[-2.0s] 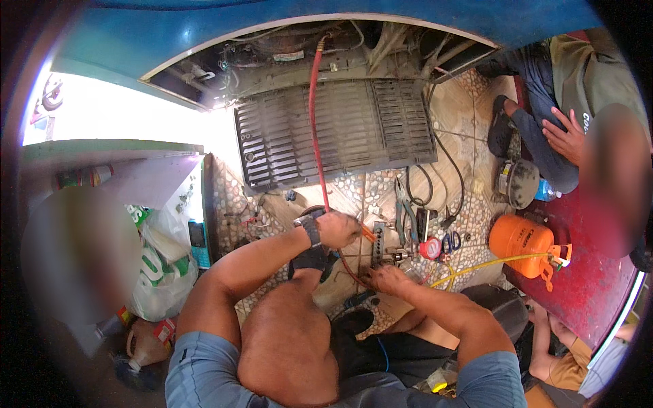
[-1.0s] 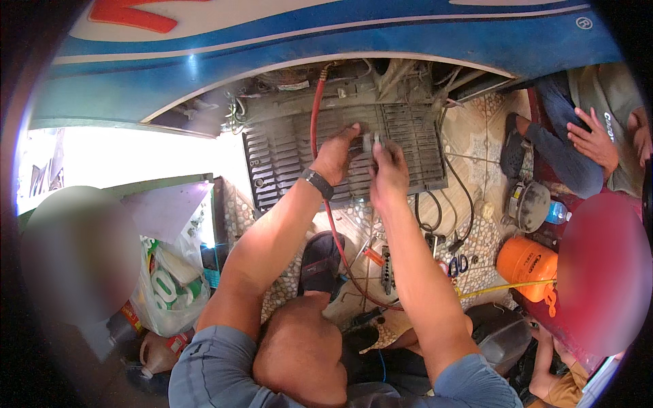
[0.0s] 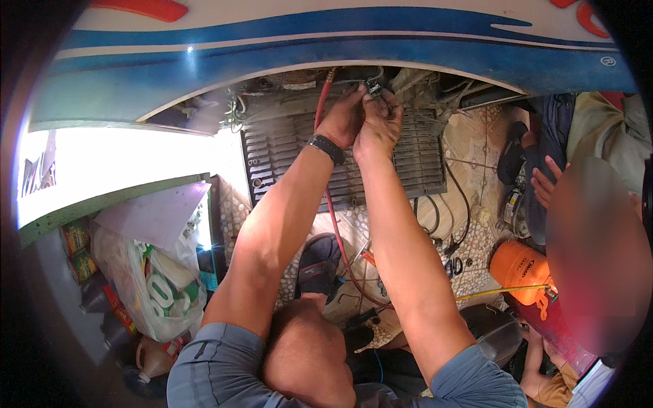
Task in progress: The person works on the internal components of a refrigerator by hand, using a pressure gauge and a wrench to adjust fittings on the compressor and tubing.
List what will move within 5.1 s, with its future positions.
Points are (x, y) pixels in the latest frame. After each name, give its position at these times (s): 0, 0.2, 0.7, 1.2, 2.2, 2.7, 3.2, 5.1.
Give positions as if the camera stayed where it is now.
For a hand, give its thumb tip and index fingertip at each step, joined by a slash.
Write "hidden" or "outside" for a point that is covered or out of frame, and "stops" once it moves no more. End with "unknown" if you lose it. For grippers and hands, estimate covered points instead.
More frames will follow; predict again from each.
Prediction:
right hand: (369, 95)/(383, 93) (373, 93)/(387, 92) (371, 93)/(379, 85) (374, 90)/(381, 85) (373, 87)/(377, 85) (380, 85)/(377, 88) (379, 88)/(369, 93) (377, 89)/(375, 92)

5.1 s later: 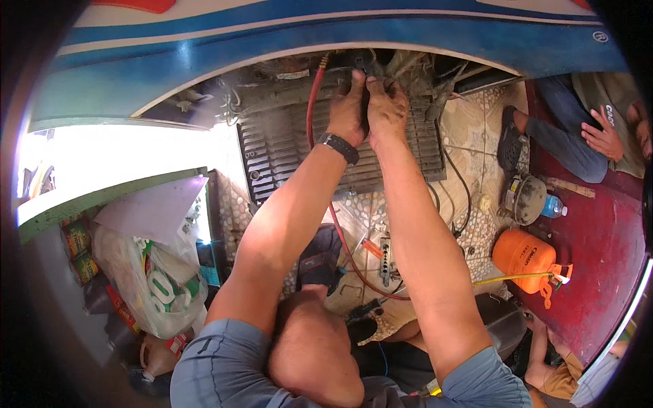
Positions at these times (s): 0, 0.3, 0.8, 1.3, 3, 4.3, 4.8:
left hand: (356, 69)/(364, 78) (343, 54)/(364, 76) (349, 70)/(360, 72) (356, 70)/(364, 74) (338, 74)/(351, 73) (346, 70)/(367, 73) (357, 80)/(367, 80)
right hand: (372, 76)/(370, 79) (366, 75)/(369, 69) (362, 73)/(375, 73) (364, 76)/(375, 80) (365, 67)/(373, 67) (356, 68)/(363, 90) (372, 81)/(371, 85)

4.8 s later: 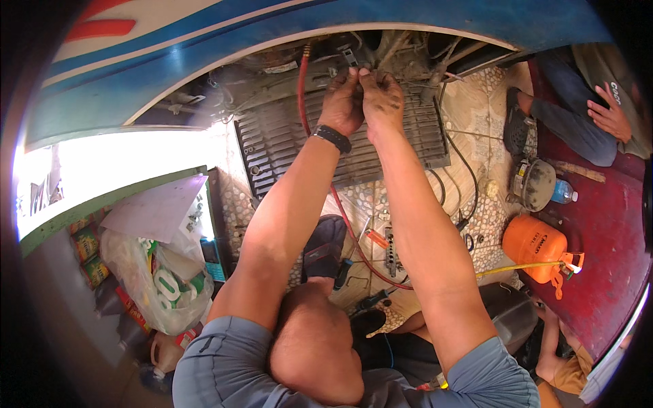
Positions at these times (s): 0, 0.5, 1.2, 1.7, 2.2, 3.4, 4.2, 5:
small dark metal tube cutter: (351, 59) (359, 60) (353, 60) (359, 76) (358, 75) (352, 59) (355, 68) (357, 65)
left hand: (348, 67)/(359, 67) (342, 37)/(358, 50) (340, 50)/(348, 67) (356, 66)/(360, 75) (346, 54)/(354, 63) (341, 56)/(349, 56) (341, 57)/(354, 63) (342, 51)/(347, 62)
right hand: (362, 68)/(363, 72) (364, 61)/(364, 65) (365, 62)/(345, 66) (366, 84)/(358, 96) (369, 98)/(365, 103) (353, 51)/(363, 48) (367, 57)/(353, 66) (361, 58)/(363, 66)

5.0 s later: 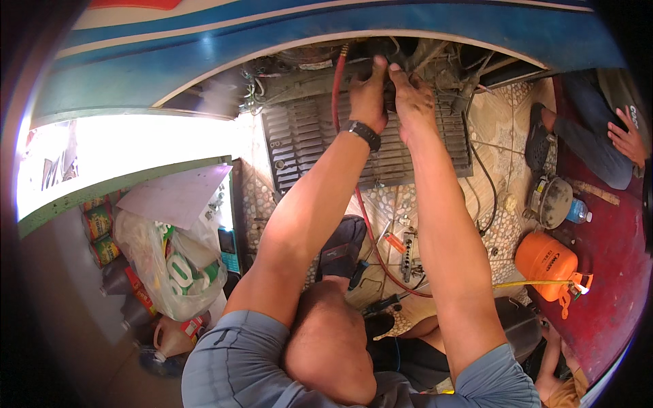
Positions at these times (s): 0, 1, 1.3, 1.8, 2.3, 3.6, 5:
small dark metal tube cutter: (389, 68) (386, 64) (385, 60) (377, 53) (381, 55) (379, 57) (383, 60)
left hand: (376, 53)/(378, 64) (374, 52)/(385, 64) (374, 54)/(388, 67) (377, 60)/(386, 62) (379, 60)/(385, 68) (373, 56)/(380, 56) (371, 44)/(387, 54)
right hand: (394, 62)/(395, 70) (399, 63)/(385, 65) (393, 61)/(381, 72) (384, 49)/(387, 63) (401, 77)/(394, 81) (394, 57)/(390, 52) (391, 57)/(397, 51)

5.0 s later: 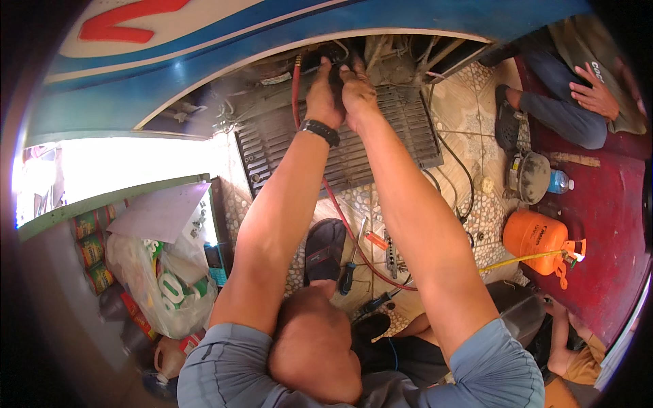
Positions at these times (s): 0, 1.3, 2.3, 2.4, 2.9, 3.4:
small dark metal tube cutter: (336, 67) (329, 58) (337, 72) (336, 72) (330, 108) (319, 149)
left hand: (321, 55)/(339, 62) (326, 61)/(346, 63) (327, 55)/(339, 65) (324, 57)/(338, 65) (324, 97)/(337, 95) (320, 131)/(322, 132)
right hand: (341, 64)/(349, 58) (335, 52)/(343, 76) (342, 82)/(354, 65) (340, 85)/(353, 68) (341, 79)/(356, 58) (341, 85)/(346, 69)

